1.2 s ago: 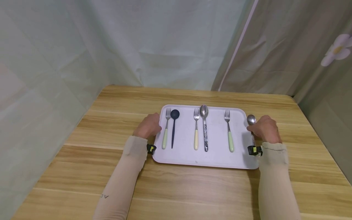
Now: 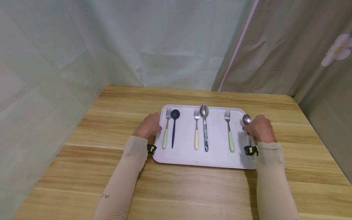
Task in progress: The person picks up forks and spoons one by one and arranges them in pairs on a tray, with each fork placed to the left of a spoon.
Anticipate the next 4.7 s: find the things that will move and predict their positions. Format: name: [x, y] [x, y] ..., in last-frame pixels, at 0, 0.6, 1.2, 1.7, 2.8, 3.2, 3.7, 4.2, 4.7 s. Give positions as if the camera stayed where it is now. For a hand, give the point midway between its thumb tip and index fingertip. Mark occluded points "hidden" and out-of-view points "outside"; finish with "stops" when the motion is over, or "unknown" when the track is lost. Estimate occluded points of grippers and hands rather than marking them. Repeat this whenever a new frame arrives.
small silver spoon: [248, 129] [246, 129] [244, 129] [243, 129] [241, 130] [240, 130] [240, 130] [241, 130] hidden
right hand: [242, 131] [240, 131] [238, 131] stops

